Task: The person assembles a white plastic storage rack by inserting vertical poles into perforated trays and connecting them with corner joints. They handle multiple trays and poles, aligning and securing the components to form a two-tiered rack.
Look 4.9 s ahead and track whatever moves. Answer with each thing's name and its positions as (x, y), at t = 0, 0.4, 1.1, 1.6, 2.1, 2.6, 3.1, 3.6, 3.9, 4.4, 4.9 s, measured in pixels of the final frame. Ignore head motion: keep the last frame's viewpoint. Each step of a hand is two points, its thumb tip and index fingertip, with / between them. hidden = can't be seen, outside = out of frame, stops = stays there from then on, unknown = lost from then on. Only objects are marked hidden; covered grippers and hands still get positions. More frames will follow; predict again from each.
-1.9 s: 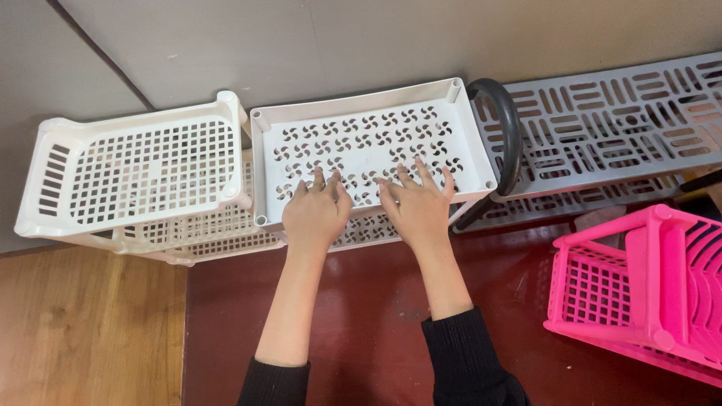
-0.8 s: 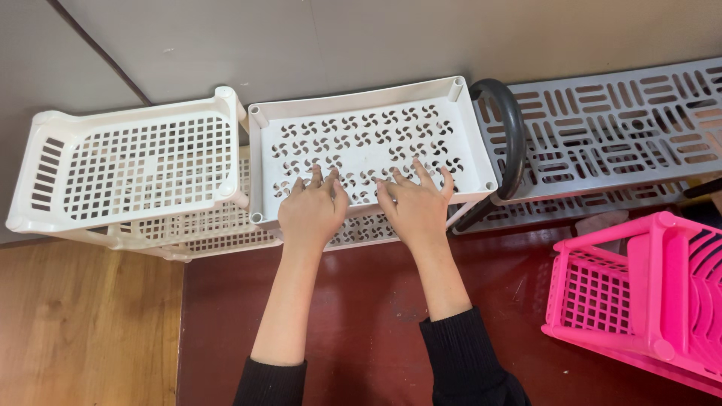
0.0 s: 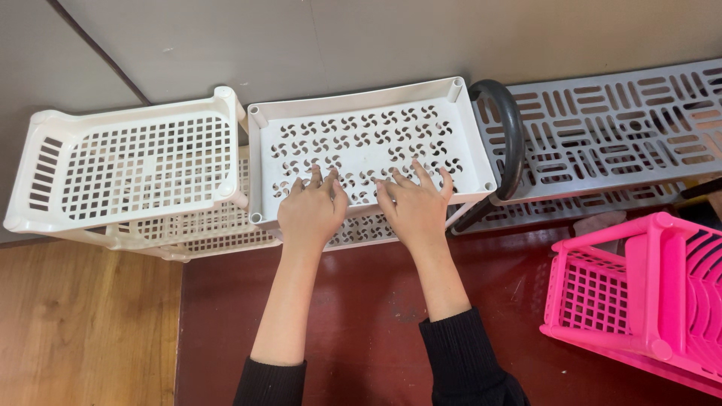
pink dish rack: (671, 299) (671, 299) (671, 299) (671, 299) (671, 299) (671, 299) (671, 299) (671, 299) (671, 299) (671, 299) (687, 292)
left hand: (336, 184)/(334, 170) (335, 184)/(333, 170) (337, 183)/(335, 171) (335, 182)/(334, 169) (336, 186)/(334, 171) (345, 212)/(326, 194) (345, 228)/(335, 182) (347, 253)/(348, 206) (385, 271)/(396, 236) (524, 344)/(534, 303) (575, 331)/(572, 313)
right hand: (382, 186)/(384, 189) (382, 185)/(383, 187) (382, 184)/(386, 187) (382, 183)/(381, 181) (378, 189)/(384, 166) (387, 209)/(390, 188) (402, 235)/(410, 186) (409, 258)/(416, 212) (441, 276)/(452, 232) (563, 315)/(575, 287) (662, 355)/(696, 340)

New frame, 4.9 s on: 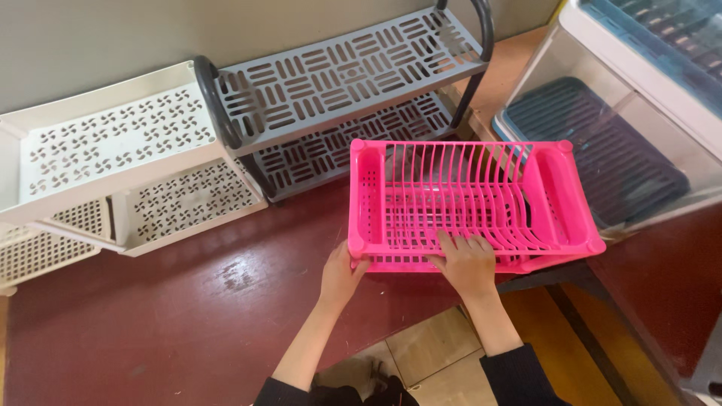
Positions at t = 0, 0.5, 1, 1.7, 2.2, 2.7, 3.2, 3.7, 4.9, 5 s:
white pinwheel-pattern tray: (111, 142) (111, 142) (111, 142) (111, 142) (112, 177) (123, 249) (106, 250) (130, 252) (89, 255) (86, 251)
white tray with upright poles: (190, 201) (190, 201) (190, 201) (190, 201) (169, 225) (175, 299) (181, 294) (187, 292) (189, 284) (187, 284)
white pole: (241, 177) (241, 177) (241, 177) (241, 177) (247, 212) (263, 305) (269, 297) (272, 305) (251, 301) (250, 301)
pink dish rack: (468, 203) (466, 210) (469, 202) (449, 216) stops
left hand: (366, 259)/(359, 244) (368, 274)/(358, 261) (370, 268)/(360, 251) (124, 223)/(96, 182) (105, 240)/(86, 228) (95, 316)/(71, 302) (211, 282)/(224, 268) (220, 292)/(216, 293) (183, 287)/(178, 293) (179, 286)/(171, 292)
right hand: (427, 254)/(443, 232) (421, 265)/(445, 249) (374, 281)/(370, 257) (269, 275)/(271, 232) (222, 280)/(218, 237) (234, 309)/(234, 287) (229, 301)/(230, 289) (248, 295)/(252, 296) (222, 284)/(235, 282) (220, 283)/(232, 284)

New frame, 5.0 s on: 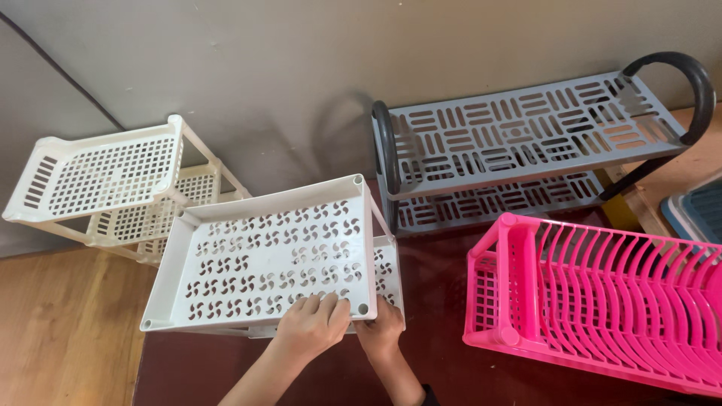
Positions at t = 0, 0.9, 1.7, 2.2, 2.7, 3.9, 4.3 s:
white pinwheel-pattern tray: (269, 257) (268, 262) (290, 257) (286, 250) (283, 263) (266, 289) (264, 281)
white tray with upright poles: (322, 293) (318, 301) (328, 311) (329, 304) (315, 317) (325, 332) (322, 317)
white pole: (371, 323) (373, 339) (377, 346) (386, 335) (362, 369) (326, 398) hidden
left hand: (336, 307)/(332, 312) (335, 318)/(333, 316) (352, 325)/(351, 311) (355, 321)/(354, 305) (327, 345)/(331, 332) (393, 268)/(356, 268) (378, 308)/(355, 279)
right hand: (355, 304)/(367, 309) (356, 333)/(369, 340) (366, 347)/(386, 351) (369, 335)/(384, 343) (393, 281)/(412, 243) (396, 279)/(372, 286) (376, 273)/(364, 299)

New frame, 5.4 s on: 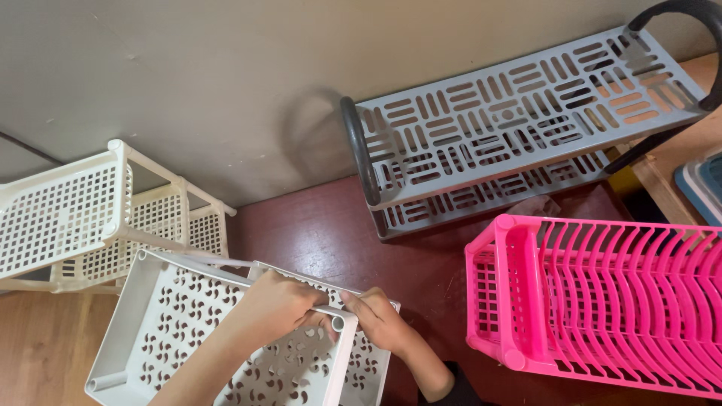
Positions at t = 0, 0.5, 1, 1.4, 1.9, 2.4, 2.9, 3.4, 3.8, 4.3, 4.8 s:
white pinwheel-pattern tray: (220, 344) (221, 347) (204, 348) (231, 343) (251, 319) (260, 293) (287, 281) (296, 275) (415, 142) (389, 203) (365, 245)
white tray with upright poles: (310, 338) (309, 340) (310, 338) (318, 334) (314, 340) (314, 340) (301, 360) (316, 346) (319, 343) (329, 340) (338, 350)
white pole: hidden hidden hidden (375, 398) (382, 383) (382, 383) (390, 405) (408, 385) (402, 397) outside outside
left hand: (327, 324)/(313, 308) (328, 324)/(316, 312) (289, 292)/(294, 266) (320, 272)/(313, 254) (346, 237)/(322, 221) (67, 360)/(101, 327) (192, 320)/(209, 317) (201, 320)/(221, 328) (186, 321)/(208, 338) (178, 325)/(208, 332) (174, 341)/(180, 319)
right hand: (348, 292)/(353, 325) (362, 291)/(360, 323) (404, 289)/(383, 312) (418, 252)/(399, 281) (366, 297)/(360, 280) (367, 294)/(370, 262) (395, 292)/(390, 259) (407, 285)/(400, 247) (584, 232)/(577, 238) (537, 257)/(518, 236) (503, 274)/(489, 249)

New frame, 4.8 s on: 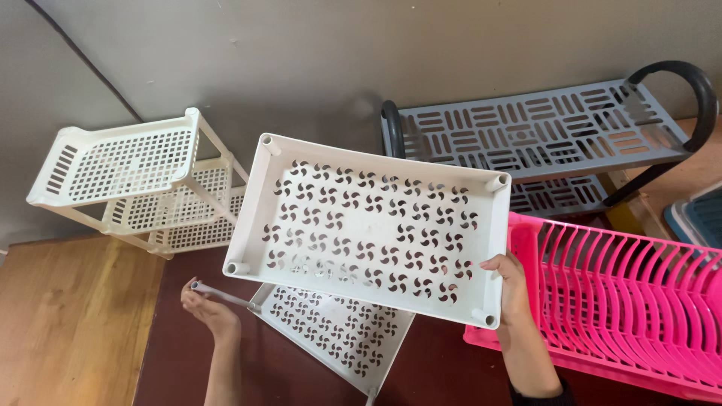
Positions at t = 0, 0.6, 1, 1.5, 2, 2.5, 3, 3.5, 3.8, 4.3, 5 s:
white pinwheel-pattern tray: (370, 229) (370, 245) (371, 258) (299, 267) (229, 268) (209, 298) (180, 331) (164, 328) (197, 306) (206, 301) (166, 278)
white tray with upright poles: (333, 325) (336, 339) (336, 339) (336, 339) (338, 332) (337, 311) (346, 305) (337, 299) (340, 295) (353, 296) (365, 302)
white pole: (371, 399) (360, 399) (360, 399) (360, 399) (372, 404) (393, 392) (400, 375) (387, 363) (394, 346) (404, 340) (414, 340)
left hand: (188, 294)/(194, 279) (262, 326)/(292, 299) (284, 345)/(301, 300) (214, 322)/(227, 298) (133, 315)/(151, 286) (103, 312)/(137, 287) (89, 324)/(128, 306) (84, 314)/(124, 294) (93, 308)/(129, 285) (124, 341)/(154, 311) (133, 344)/(152, 321)
right hand: (489, 264)/(480, 245) (488, 277)/(477, 252) (486, 288)/(476, 256) (468, 308)/(450, 274) (374, 346)/(396, 340) (404, 336)/(417, 324) (423, 327)/(429, 318) (417, 311)/(427, 294) (416, 304)/(424, 289) (422, 313)/(420, 309) (433, 320)/(431, 319)

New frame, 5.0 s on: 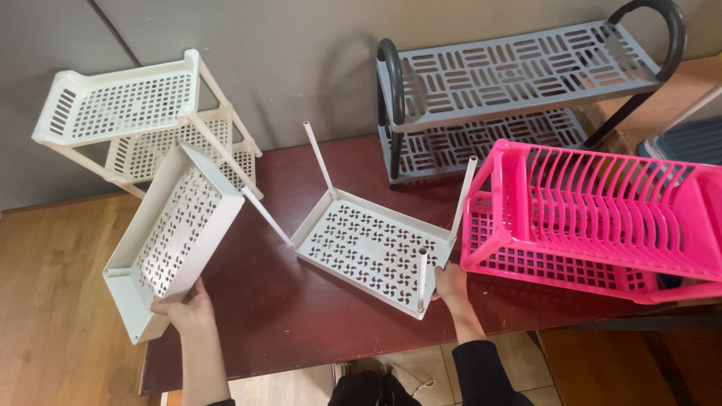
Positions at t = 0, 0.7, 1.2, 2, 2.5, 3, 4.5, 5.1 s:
white pinwheel-pattern tray: (175, 239) (196, 287) (222, 261) stops
white pole: (422, 281) (424, 294) (429, 304) (439, 323) (428, 316) (412, 311) (316, 264) (202, 289)
left hand: (149, 297)/(164, 278) (143, 328)/(146, 337) (196, 281)/(197, 282) (330, 295)/(312, 273) (389, 313)/(396, 275) (394, 313)/(413, 284) (291, 259)/(303, 259) (194, 274)/(203, 280)
right hand: (438, 266)/(436, 266) (440, 273)/(438, 273) (443, 276)/(440, 277) (439, 278)/(442, 273) (448, 273)/(416, 283) (410, 298)/(414, 313) (385, 263)/(380, 265) (344, 267)/(344, 272)

